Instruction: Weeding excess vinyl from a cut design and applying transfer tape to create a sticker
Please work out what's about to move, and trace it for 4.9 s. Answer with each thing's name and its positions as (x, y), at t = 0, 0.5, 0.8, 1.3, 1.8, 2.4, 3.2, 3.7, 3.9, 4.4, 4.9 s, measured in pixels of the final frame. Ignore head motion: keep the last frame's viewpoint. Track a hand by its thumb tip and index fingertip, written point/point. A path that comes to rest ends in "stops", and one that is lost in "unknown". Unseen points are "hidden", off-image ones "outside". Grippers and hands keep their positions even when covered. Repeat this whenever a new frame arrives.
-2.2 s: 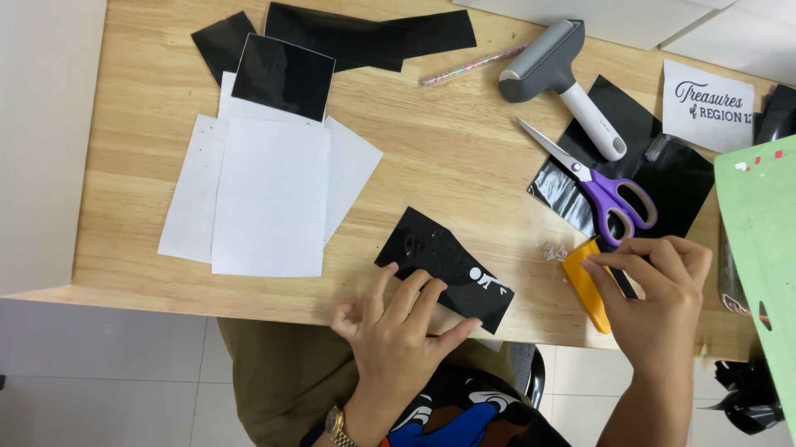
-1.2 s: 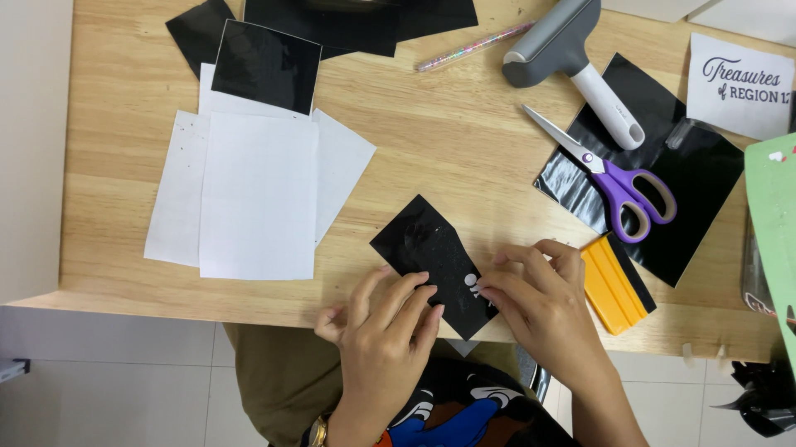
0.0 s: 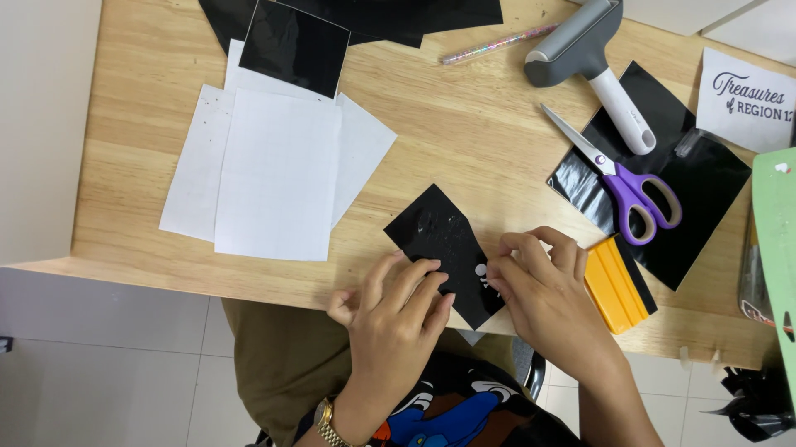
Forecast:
left hand: (446, 286)/(442, 282) (447, 287)/(443, 282) (447, 287)/(442, 282) (448, 286)/(443, 282) (445, 288)/(442, 282) (465, 299)/(440, 278) stops
right hand: (496, 278)/(497, 275) (510, 282)/(515, 280) (517, 285)/(518, 286) (522, 302)/(517, 301) (610, 256)/(598, 253) (510, 292)/(512, 289) (507, 284)/(513, 290) (503, 288)/(509, 290) (505, 286)/(511, 291) (522, 291)/(522, 281) (623, 266)/(591, 251)

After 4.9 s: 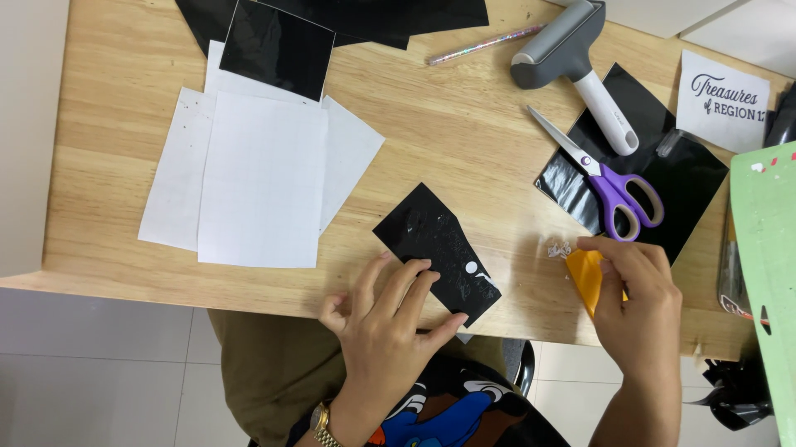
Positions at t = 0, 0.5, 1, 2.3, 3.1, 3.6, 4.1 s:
right hand: (612, 263)/(581, 249) (612, 248)/(602, 230) (478, 276)/(483, 276) (476, 272)/(473, 270) (504, 269)/(501, 274) (583, 257)/(581, 251) (488, 277)/(492, 274)

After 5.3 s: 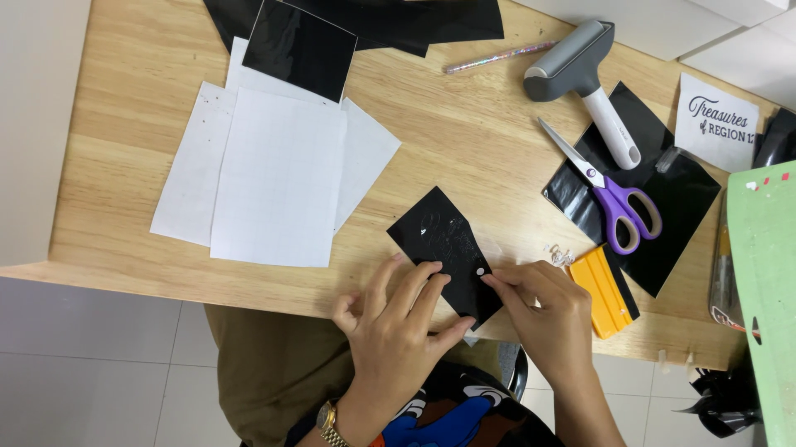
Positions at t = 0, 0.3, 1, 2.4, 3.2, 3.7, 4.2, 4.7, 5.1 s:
right hand: (489, 277)/(492, 276) (484, 274)/(490, 278) (483, 274)/(490, 280) (497, 268)/(496, 272) (518, 294)/(522, 295) (507, 291)/(514, 293) (513, 286)/(514, 284) (502, 283)/(505, 280) (503, 277)/(509, 276)

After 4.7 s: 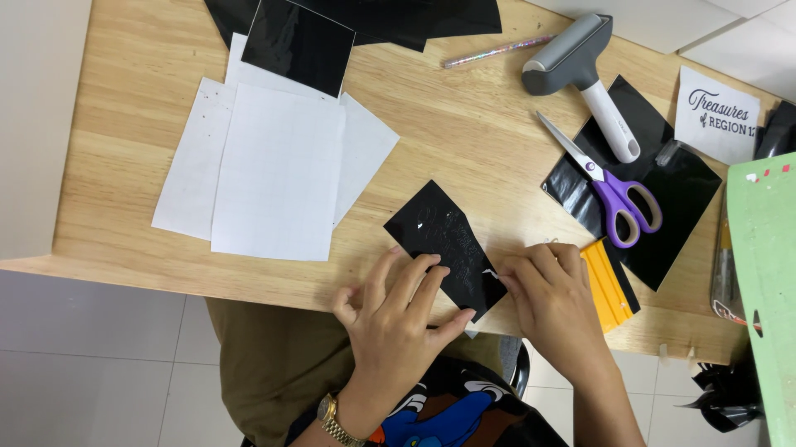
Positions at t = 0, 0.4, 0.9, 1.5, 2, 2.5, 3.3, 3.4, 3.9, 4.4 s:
black vinyl piece on clear transfer tape: (444, 250) (444, 249) (444, 250) (448, 244) (445, 270) (451, 298) (450, 269) stops
left hand: (470, 299)/(440, 275) (469, 300)/(440, 275) (469, 298)/(438, 275) (484, 314)/(441, 280) (439, 341)/(425, 348) (377, 341)/(380, 329) (420, 345)/(427, 334) (415, 344)/(420, 340) (421, 353)/(429, 356) (441, 365)/(438, 356)
right hand: (502, 276)/(505, 273) (503, 270)/(509, 269) (561, 251)/(556, 253) (536, 303)/(548, 301) (494, 334)/(495, 326) (517, 334)/(518, 338) (475, 383)/(477, 377) (483, 374)/(488, 372) (438, 355)/(448, 352) (444, 349)/(450, 348)

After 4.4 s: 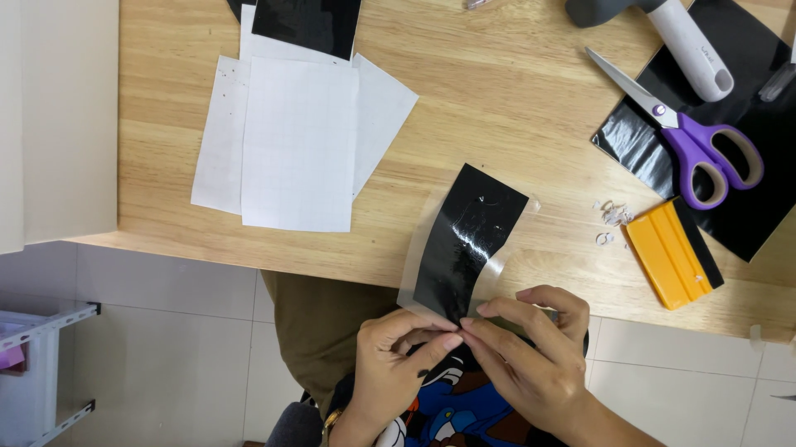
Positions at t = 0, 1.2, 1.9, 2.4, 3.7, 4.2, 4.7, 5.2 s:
black vinyl piece on clear transfer tape: (468, 243) (481, 204) (481, 204) (481, 204) (481, 204) (481, 204) (478, 221) (488, 233)
left hand: (460, 339)/(457, 329) (440, 404)/(457, 360) (464, 413)/(441, 345) (427, 396)/(435, 334) outside/(178, 372) (341, 317)/(350, 299) (460, 308)/(466, 300) (466, 319)/(472, 310)
right hand: (460, 323)/(466, 323) (455, 435)/(464, 415) (463, 416)/(470, 413) (496, 407)/(485, 410) (352, 361)/(383, 360) (425, 358)/(439, 349) (475, 303)/(476, 303) (479, 315)/(488, 311)

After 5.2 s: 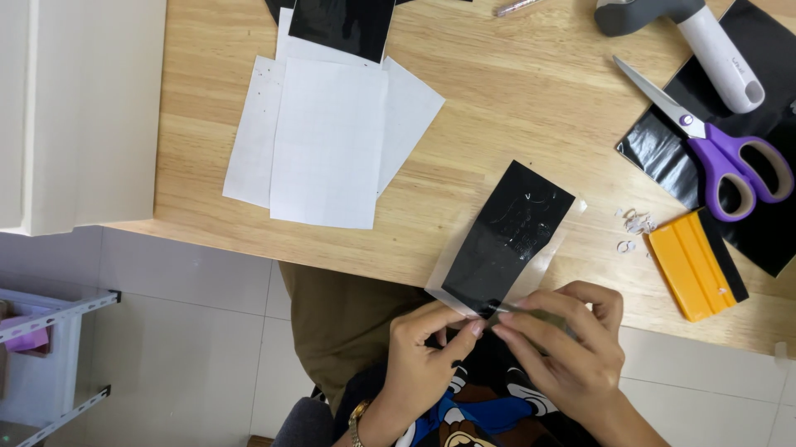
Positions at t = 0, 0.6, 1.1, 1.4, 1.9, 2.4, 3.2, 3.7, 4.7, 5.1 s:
black vinyl piece on clear transfer tape: (507, 238) (509, 240) (511, 239) (510, 241) (508, 240) (511, 239) (513, 239) (519, 243) stops
right hand: (493, 320)/(503, 316) (494, 316)/(503, 324) (505, 302)/(508, 310) (506, 295)/(508, 304) (504, 295)/(504, 300) (474, 321)/(506, 287) (481, 302)/(486, 305) (498, 293)/(500, 297) (517, 279)/(517, 286) (525, 272)/(523, 281)

